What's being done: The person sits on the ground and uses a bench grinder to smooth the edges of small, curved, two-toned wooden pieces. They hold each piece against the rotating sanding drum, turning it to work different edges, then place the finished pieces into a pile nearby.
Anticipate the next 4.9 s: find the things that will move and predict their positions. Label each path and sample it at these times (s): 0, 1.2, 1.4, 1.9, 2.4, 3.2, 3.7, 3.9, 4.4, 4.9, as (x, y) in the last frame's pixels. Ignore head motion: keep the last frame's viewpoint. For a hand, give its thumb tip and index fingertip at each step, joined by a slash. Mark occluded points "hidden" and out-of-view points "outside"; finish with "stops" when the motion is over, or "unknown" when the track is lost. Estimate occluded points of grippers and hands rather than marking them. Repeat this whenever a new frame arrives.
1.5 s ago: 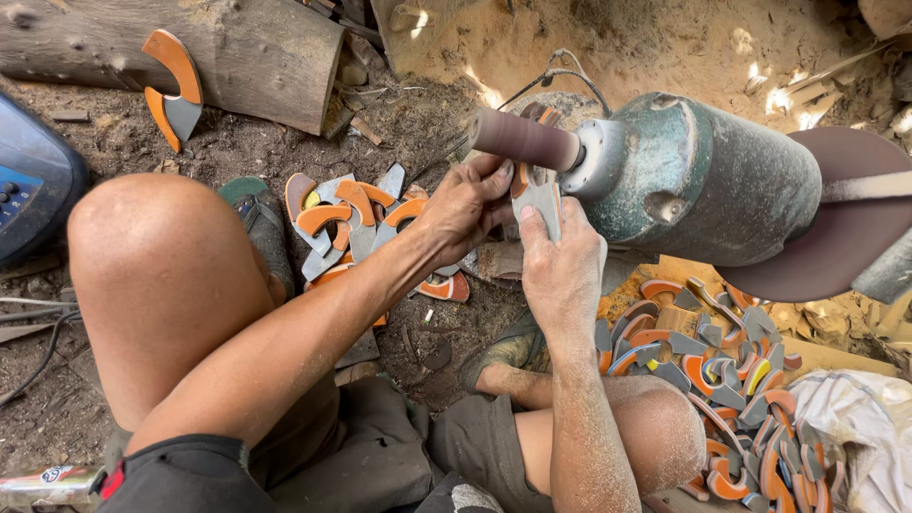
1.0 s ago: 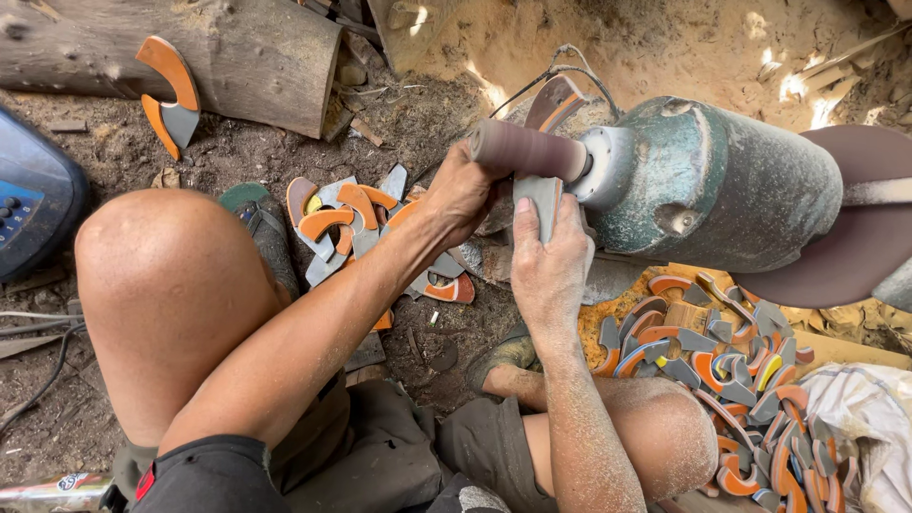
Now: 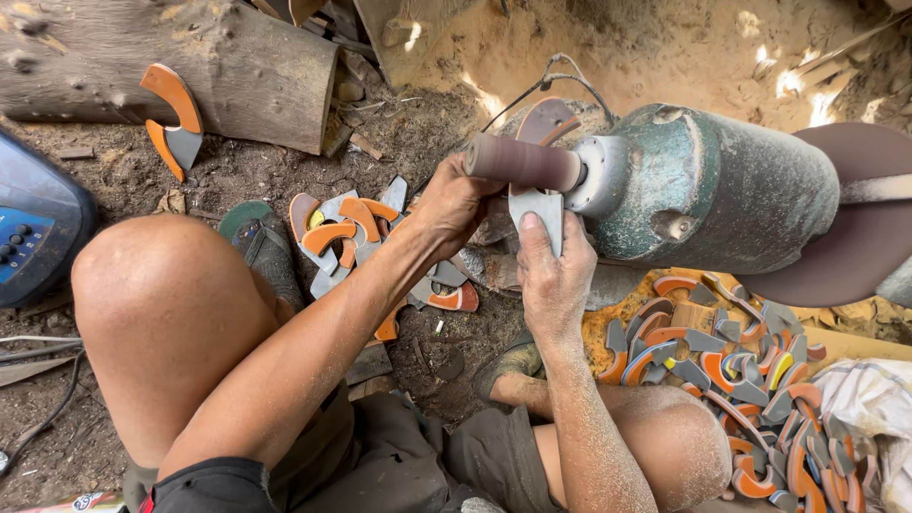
curved orange and grey wooden piece: (536, 188) (519, 222) (515, 234) (505, 253) (531, 205) (515, 237) (538, 185) (522, 227) (497, 227) (511, 194)
left hand: (513, 176)/(522, 166) (494, 197)/(503, 185) (489, 210)/(498, 201) (475, 233)/(473, 232) (509, 176)/(525, 166) (491, 214)/(505, 202) (507, 175)/(517, 160) (493, 209)/(503, 197) (482, 151)/(496, 156) (499, 89)/(522, 89)
right hand: (532, 219)/(528, 218) (537, 247)/(531, 253) (537, 259)/(525, 254) (533, 276)/(520, 273) (546, 232)/(536, 233) (539, 259)/(525, 260) (540, 216)/(529, 220) (544, 254)/(534, 251) (518, 255)/(501, 255) (529, 215)/(501, 202)

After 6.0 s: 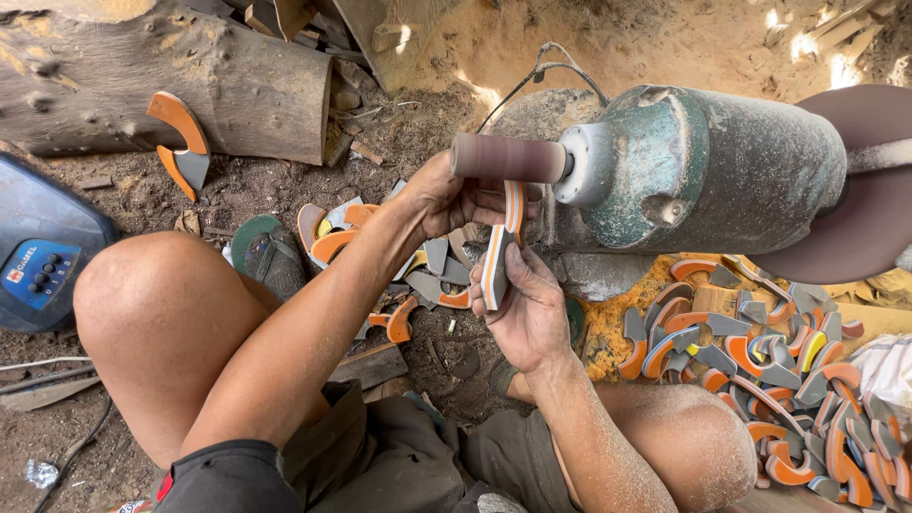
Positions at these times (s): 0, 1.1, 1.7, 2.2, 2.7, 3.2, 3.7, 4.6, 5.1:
curved orange and grey wooden piece: (507, 232) (504, 188) (497, 225) (500, 245) (501, 230) (499, 191) (498, 214) (495, 241) (499, 241)
left hand: (494, 142)/(528, 165) (468, 85)/(492, 78) (489, 130)/(512, 140) (491, 170)/(516, 183) (493, 149)/(518, 158) (474, 93)/(495, 89) (491, 121)/(511, 127) (488, 177)/(507, 173) (497, 176)/(513, 174)
right hand: (520, 249)/(495, 248) (526, 194)/(506, 194) (504, 242)/(487, 238) (504, 265)/(486, 260) (506, 250)/(487, 243) (513, 207)/(499, 202) (503, 238)/(484, 230) (509, 223)/(480, 250) (514, 221)/(487, 249)

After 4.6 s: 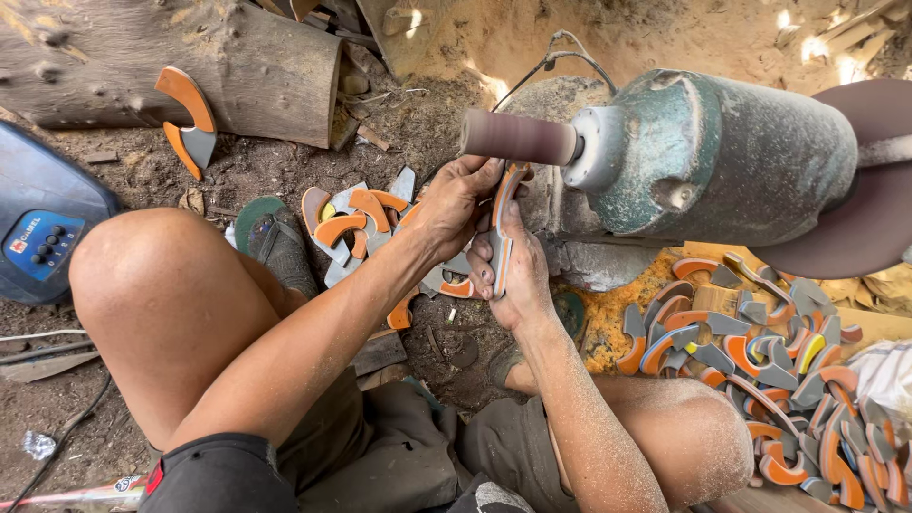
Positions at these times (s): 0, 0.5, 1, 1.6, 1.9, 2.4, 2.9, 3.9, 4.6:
curved orange and grey wooden piece: (503, 225) (507, 225) (493, 204) (542, 115) (543, 116) (542, 115) (516, 117) (485, 161) (500, 204)
left hand: (498, 160)/(517, 157) (508, 159)/(524, 158) (488, 147)/(503, 132) (514, 130)/(520, 128) (518, 130)/(524, 130) (509, 151)/(516, 149) (510, 156)/(518, 143) (468, 149)/(476, 134) (485, 155)/(492, 133)
right hand: (519, 206)/(487, 233) (524, 205)/(495, 233) (475, 234)/(490, 248) (487, 178)/(498, 197) (487, 173)/(498, 188) (486, 189)/(496, 203) (506, 189)/(519, 183) (509, 195)/(504, 184) (472, 220)/(471, 232)

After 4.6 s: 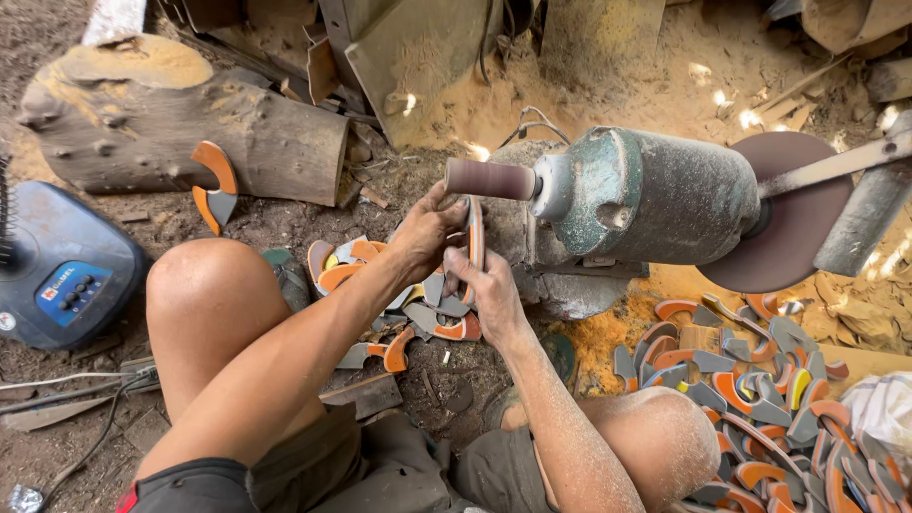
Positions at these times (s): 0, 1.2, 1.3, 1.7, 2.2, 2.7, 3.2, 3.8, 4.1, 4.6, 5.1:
curved orange and grey wooden piece: (476, 242) (497, 215) (497, 216) (491, 248) (494, 218) (494, 245) (488, 253) (504, 215) (499, 228) (495, 260) (499, 219)
left hand: (463, 203)/(468, 186) (489, 186)/(491, 171) (486, 190)/(487, 176) (481, 217)/(493, 206) (483, 198)/(486, 172) (488, 208)/(494, 199) (482, 224)/(496, 209) (500, 177)/(505, 158) (499, 195)/(509, 188) (488, 226)/(492, 197) (484, 181)/(487, 165)
right hand: (450, 254)/(451, 266) (473, 228)/(472, 237) (471, 229)/(474, 243) (466, 262)/(466, 278) (471, 238)/(474, 254) (472, 250)/(469, 271) (470, 278)/(467, 292) (490, 229)/(494, 242) (486, 250)/(492, 262) (473, 266)/(468, 278) (474, 215)/(474, 222)

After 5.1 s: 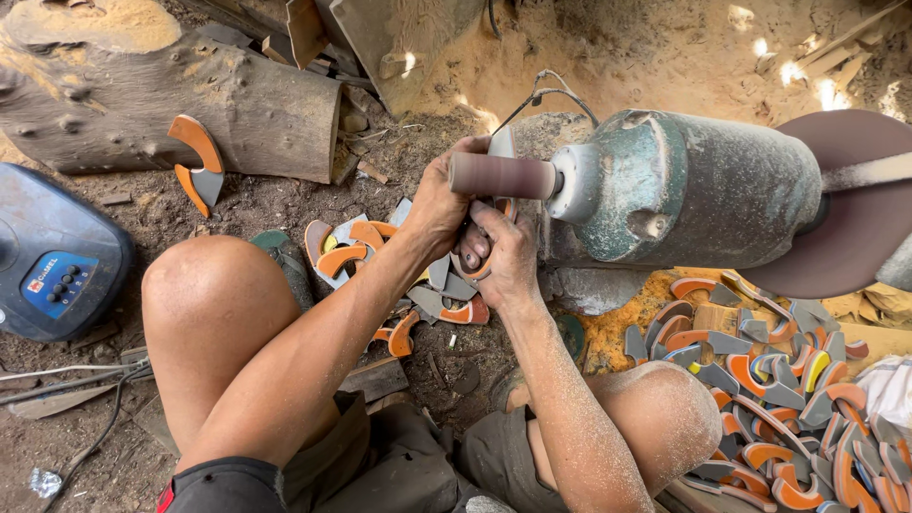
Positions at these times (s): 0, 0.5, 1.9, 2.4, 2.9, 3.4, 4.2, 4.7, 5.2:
curved orange and grey wooden piece: (506, 208) (500, 255) (500, 212) (496, 249) (492, 268) (504, 218) (511, 262) (492, 242) (493, 212)
left hand: (489, 164)/(492, 143) (487, 218)/(495, 191) (493, 168)/(498, 149) (493, 206)/(507, 184) (483, 220)/(508, 209) (495, 172)/(504, 183) (496, 221)/(514, 200) (490, 192)/(505, 187) (471, 155)/(485, 149)
right hand: (478, 205)/(478, 213) (473, 263)/(469, 272) (511, 189)/(490, 194) (504, 235)/(486, 235) (512, 241)/(487, 258) (515, 197)/(501, 201) (530, 241)/(500, 240) (506, 225)/(486, 234) (507, 193)/(481, 198)

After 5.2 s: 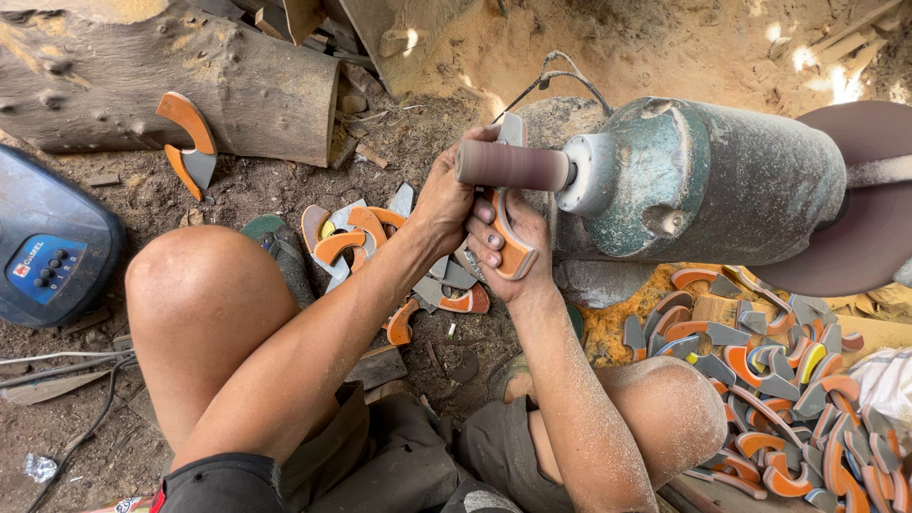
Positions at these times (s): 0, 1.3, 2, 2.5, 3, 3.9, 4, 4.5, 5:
curved orange and grey wooden piece: (503, 204) (903, 406) hidden hidden hidden hidden hidden hidden hidden
curved orange and grey wooden piece: (443, 301) (447, 286) (492, 274) (506, 248) (502, 230) (512, 233) (511, 232) (519, 186) (521, 179)
left hand: (483, 143)/(496, 136) (454, 309)/(472, 288) (494, 286)/(486, 232) (500, 218)/(513, 197) (502, 197)/(518, 187) (509, 195)/(520, 191) (509, 189)/(517, 196) (503, 129)/(506, 126) (504, 121)/(508, 113)
right hand: (518, 184)/(491, 188) (797, 396)/(817, 395) (459, 330)/(472, 308) (472, 263)/(469, 267) (470, 251)/(464, 260) (481, 257)/(476, 264) (480, 260)/(478, 262) (499, 231)/(498, 244) (500, 216)/(496, 228)

